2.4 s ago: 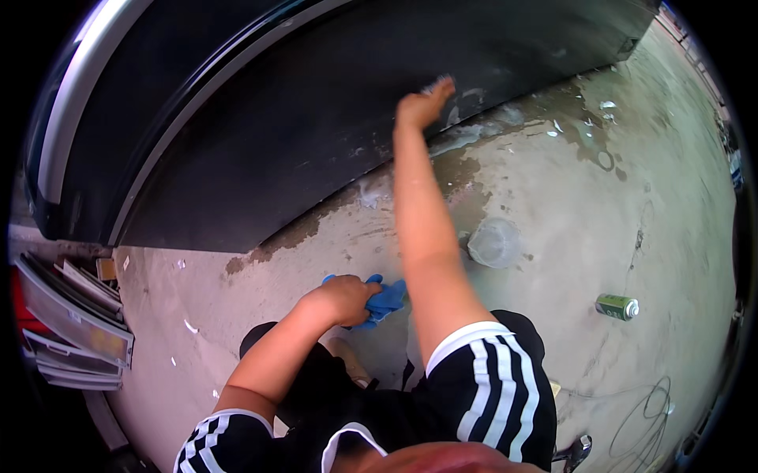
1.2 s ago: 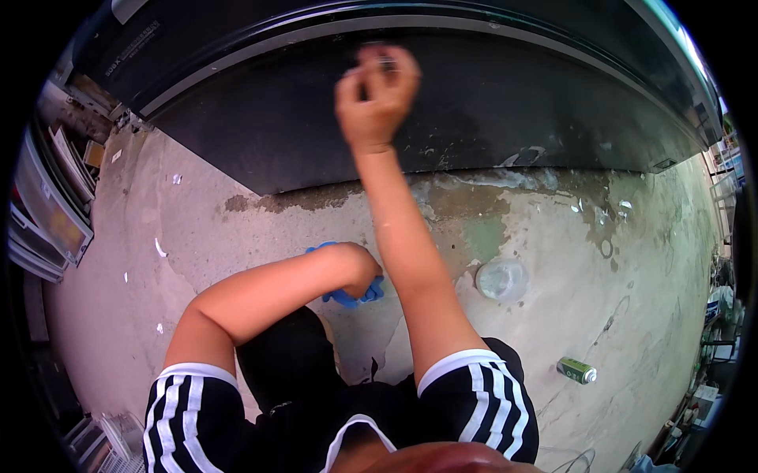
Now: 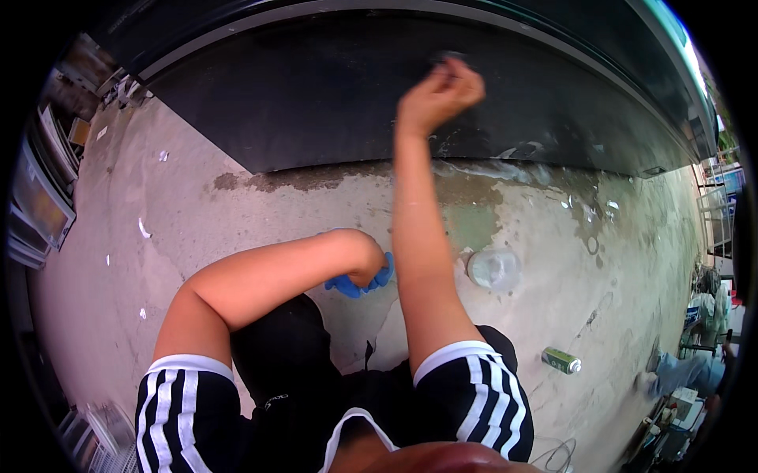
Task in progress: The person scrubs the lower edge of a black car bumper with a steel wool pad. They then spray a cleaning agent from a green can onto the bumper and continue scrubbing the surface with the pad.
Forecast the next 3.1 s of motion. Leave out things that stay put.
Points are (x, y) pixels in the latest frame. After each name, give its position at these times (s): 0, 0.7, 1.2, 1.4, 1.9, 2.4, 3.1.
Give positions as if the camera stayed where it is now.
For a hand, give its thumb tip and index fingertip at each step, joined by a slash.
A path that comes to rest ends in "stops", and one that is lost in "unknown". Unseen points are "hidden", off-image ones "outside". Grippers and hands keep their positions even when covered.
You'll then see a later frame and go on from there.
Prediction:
steel wool pad: (448, 60) (441, 79) (384, 45) (396, 52) (396, 45) (454, 51) (291, 52)
blue cloth: (355, 284) (358, 284) (427, 269) (439, 265) (450, 253) (457, 216) (408, 285)
left hand: (357, 281)/(379, 278) (361, 281)/(381, 276) (441, 261)/(454, 246) (456, 248)/(467, 227) (474, 225)/(478, 207) (481, 199)/(466, 183) (462, 255)/(471, 261)
right hand: (444, 69)/(453, 61) (436, 85)/(442, 79) (408, 58)/(389, 42) (410, 69)/(397, 52) (403, 57)/(396, 45) (462, 62)/(457, 51) (297, 51)/(298, 44)

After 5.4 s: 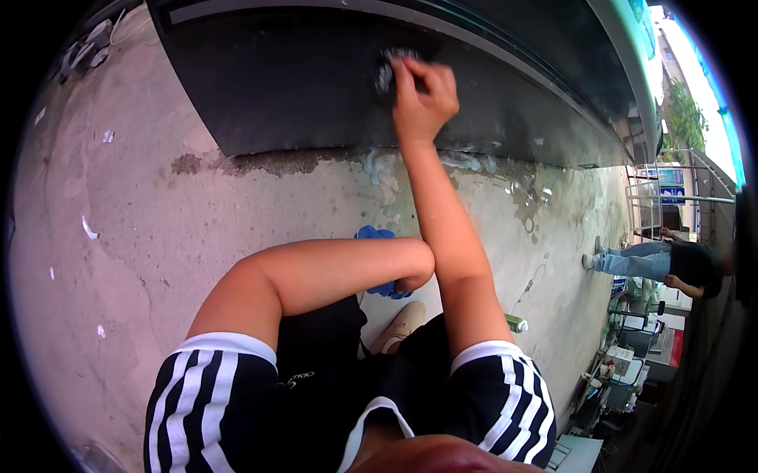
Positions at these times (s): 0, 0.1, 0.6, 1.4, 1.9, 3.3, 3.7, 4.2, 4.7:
steel wool pad: (390, 66) (398, 86) (382, 58) (367, 54) (384, 66) (452, 120) (454, 116) (435, 98) (432, 115)
blue cloth: (379, 281) (384, 288) (380, 289) (374, 287) (369, 285) (352, 238) (353, 246) (357, 257) (355, 258)
left hand: (396, 291)/(399, 284) (398, 297)/(400, 287) (393, 292)/(396, 284) (389, 292)/(393, 285) (383, 291)/(393, 283) (359, 285)/(365, 277) (367, 288)/(367, 280) (378, 297)/(377, 288) (377, 298)/(376, 289)
right hand: (398, 64)/(408, 64) (403, 82)/(411, 83) (392, 46)/(403, 48) (380, 41)/(389, 43) (397, 64)/(397, 69) (457, 119)/(456, 120) (462, 113)/(463, 114) (443, 96)/(446, 100) (440, 111)/(442, 114)

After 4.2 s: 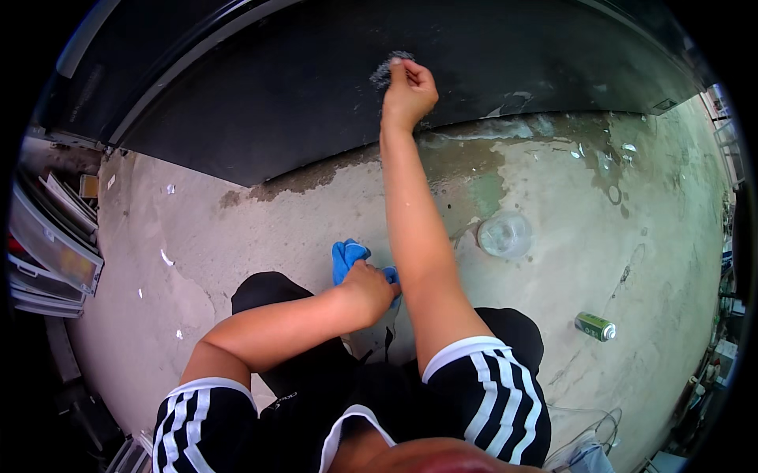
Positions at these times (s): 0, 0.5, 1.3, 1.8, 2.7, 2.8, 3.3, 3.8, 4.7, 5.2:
steel wool pad: (388, 67) (408, 86) (393, 92) (393, 84) (376, 88) (374, 87) (371, 105) (380, 80) (383, 86) (410, 88)
left hand: (376, 301)/(383, 290) (377, 301)/(385, 292) (371, 294)/(382, 285) (367, 296)/(385, 289) stops
right hand: (396, 61)/(403, 63) (414, 78)/(420, 81) (399, 86)/(409, 87) (398, 77)/(408, 78) (381, 80)/(391, 80) (379, 80)/(389, 80) (372, 93)/(381, 93) (385, 79)/(393, 79) (387, 81)/(396, 81) (414, 80)/(421, 83)

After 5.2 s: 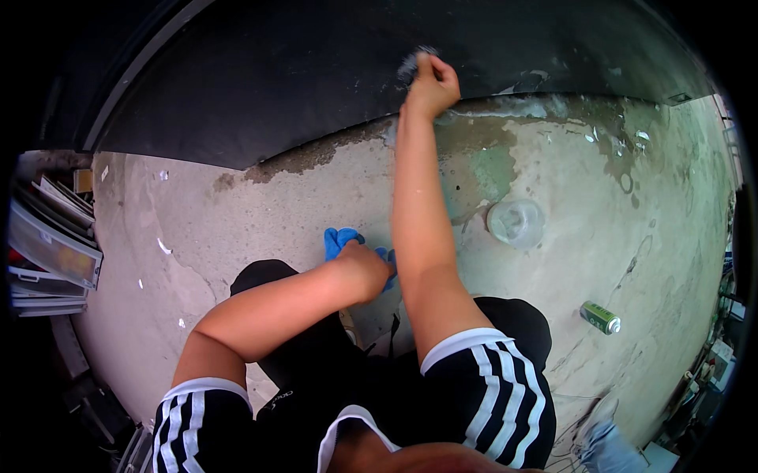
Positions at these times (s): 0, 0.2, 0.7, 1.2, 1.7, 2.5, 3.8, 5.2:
steel wool pad: (413, 63) (388, 52) (464, 67) (479, 64) (438, 64) (473, 70) (429, 71) (395, 65)
right hand: (419, 53)/(426, 57) (394, 47)/(403, 49) (471, 62)/(474, 64) (466, 68)/(475, 62) (421, 82)/(445, 58) (458, 80)/(482, 65) (416, 87)/(447, 68) (379, 88)/(414, 59)

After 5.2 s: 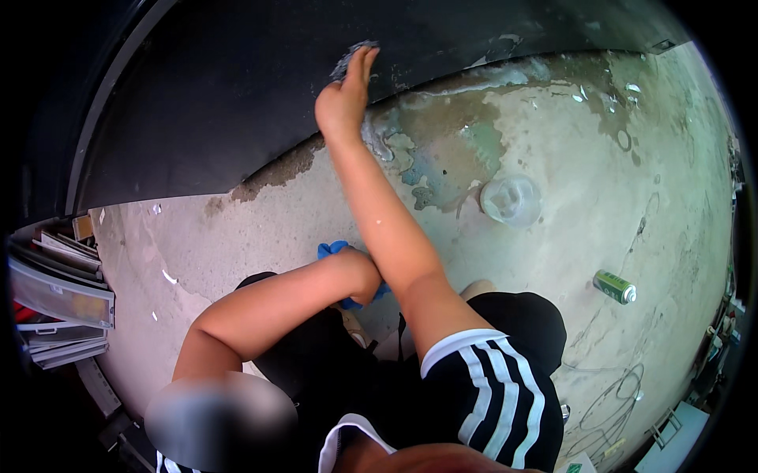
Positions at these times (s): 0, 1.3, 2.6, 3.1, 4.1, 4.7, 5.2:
steel wool pad: (352, 58) (344, 68) (351, 75) (318, 76) (354, 78) (326, 82) (324, 66)
right hand: (339, 86)/(371, 47) (330, 96)/(360, 60) (335, 98)/(370, 62) (302, 105)/(342, 65) (332, 96)/(362, 72) (307, 108)/(343, 71) (310, 99)/(346, 53)

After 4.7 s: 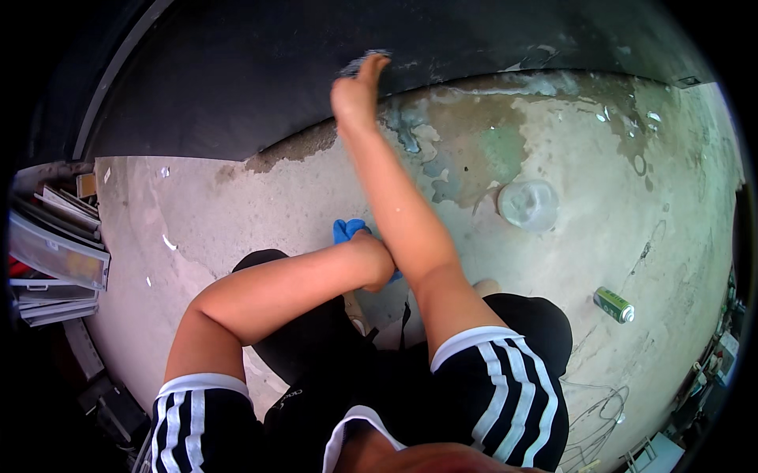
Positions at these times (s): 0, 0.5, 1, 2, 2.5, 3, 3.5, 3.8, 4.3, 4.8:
steel wool pad: (362, 61) (364, 45) (442, 44) (403, 64) (424, 67) (365, 74) (327, 78) (361, 75) (423, 65) (372, 82)
blue cloth: (351, 232) (349, 231) (360, 229) (351, 239) (355, 240) (346, 242) (341, 246) (341, 244) (351, 241) (335, 226)
left hand: (362, 278)/(383, 267) (363, 279)/(391, 264) (369, 278)/(390, 260) (364, 287)/(392, 269) (365, 288)/(390, 271) (360, 294)/(383, 276) (358, 297)/(383, 276) (358, 296)/(381, 277) (360, 290)/(381, 273) (362, 275)/(377, 254)
right hand: (341, 83)/(380, 53) (345, 75)/(387, 35) (414, 58)/(455, 38) (361, 92)/(392, 58) (399, 83)/(432, 60) (354, 98)/(383, 69) (317, 104)/(351, 69) (353, 94)/(386, 67) (400, 85)/(433, 59) (356, 111)/(385, 75)

